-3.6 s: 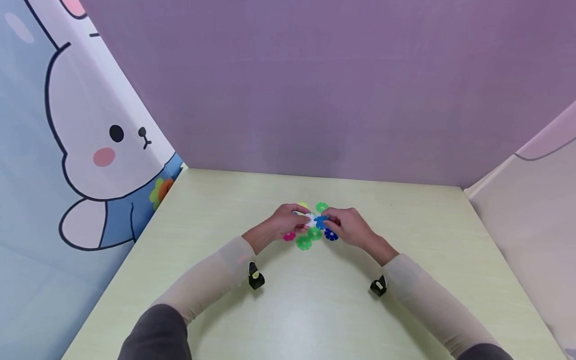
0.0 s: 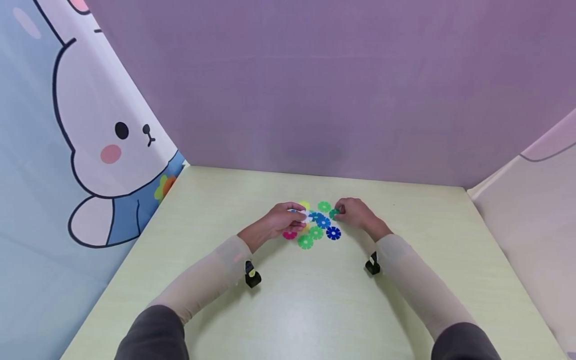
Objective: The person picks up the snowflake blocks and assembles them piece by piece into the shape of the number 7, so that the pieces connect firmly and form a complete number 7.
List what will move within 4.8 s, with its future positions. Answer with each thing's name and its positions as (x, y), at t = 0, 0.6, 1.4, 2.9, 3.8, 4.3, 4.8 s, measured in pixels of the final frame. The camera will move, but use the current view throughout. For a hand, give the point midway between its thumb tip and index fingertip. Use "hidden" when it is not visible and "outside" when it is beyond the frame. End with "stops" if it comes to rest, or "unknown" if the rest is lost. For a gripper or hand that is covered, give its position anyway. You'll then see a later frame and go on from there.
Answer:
right hand: (334, 214) (336, 213) (337, 211) (329, 217) (326, 214) (333, 212) (334, 233)

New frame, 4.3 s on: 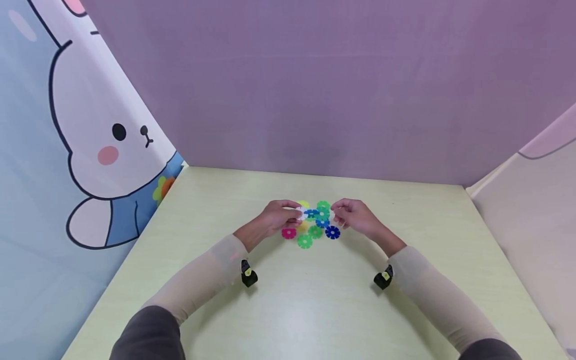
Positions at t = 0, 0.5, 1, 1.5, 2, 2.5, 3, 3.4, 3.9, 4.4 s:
dark blue snowflake block: (332, 232) (332, 232) (333, 232) (336, 229) (335, 216) (331, 215) stops
right hand: (331, 211) (332, 232) (333, 233) (335, 231) (335, 222) (330, 220) (329, 222) (328, 221) (331, 219) (336, 206)

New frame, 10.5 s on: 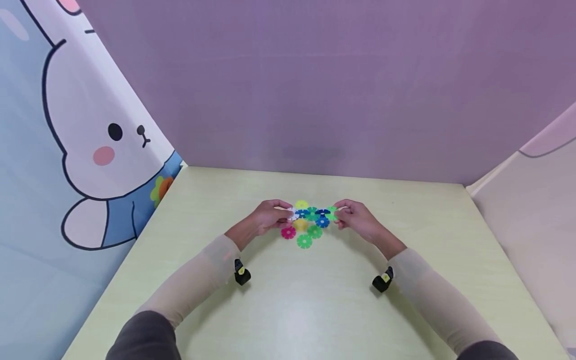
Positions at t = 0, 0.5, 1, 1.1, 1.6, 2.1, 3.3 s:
white snowflake block: (292, 214) (293, 214) (291, 215) (291, 215) (288, 221) (286, 229) (287, 242)
blue snowflake block: (301, 213) (302, 214) (300, 214) (300, 214) (299, 217) (295, 223) (294, 234)
teal green snowflake block: (311, 213) (312, 214) (310, 214) (310, 214) (309, 215) (304, 222) (301, 227)
dark blue snowflake block: (323, 212) (323, 212) (322, 212) (322, 212) (320, 213) (314, 216) (308, 219)
light green snowflake block: (332, 214) (332, 214) (331, 214) (331, 214) (329, 212) (323, 213) (315, 213)
left hand: (292, 211) (292, 212) (291, 214) (291, 214) (295, 208) (310, 212) (310, 213)
right hand: (332, 211) (333, 212) (332, 211) (331, 211) (328, 209) (324, 211) (317, 208)

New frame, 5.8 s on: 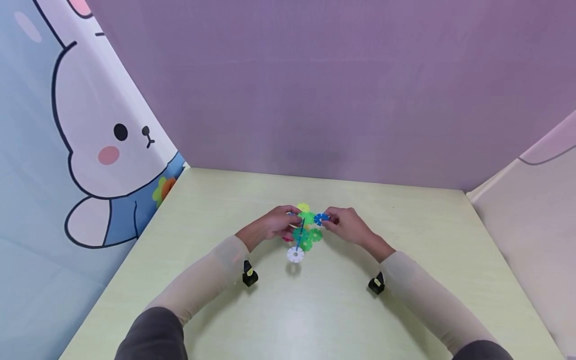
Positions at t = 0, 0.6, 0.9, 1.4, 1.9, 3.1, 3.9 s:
white snowflake block: (295, 255) (297, 255) (298, 255) (300, 253) (296, 253) (287, 244) (289, 245)
blue snowflake block: (298, 244) (299, 245) (299, 245) (302, 243) (299, 243) (289, 234) (291, 235)
teal green snowflake block: (301, 235) (301, 236) (302, 235) (304, 234) (301, 234) (292, 225) (292, 226)
dark blue snowflake block: (303, 225) (304, 225) (304, 225) (304, 224) (303, 223) (293, 216) (295, 217)
light green snowflake block: (307, 218) (307, 218) (308, 218) (307, 217) (306, 215) (296, 209) (298, 211)
blue snowflake block: (320, 218) (318, 219) (318, 219) (316, 216) (315, 216) (303, 211) (305, 212)
left hand: (301, 218) (302, 218) (303, 218) (304, 216) (302, 215) (292, 209) (293, 211)

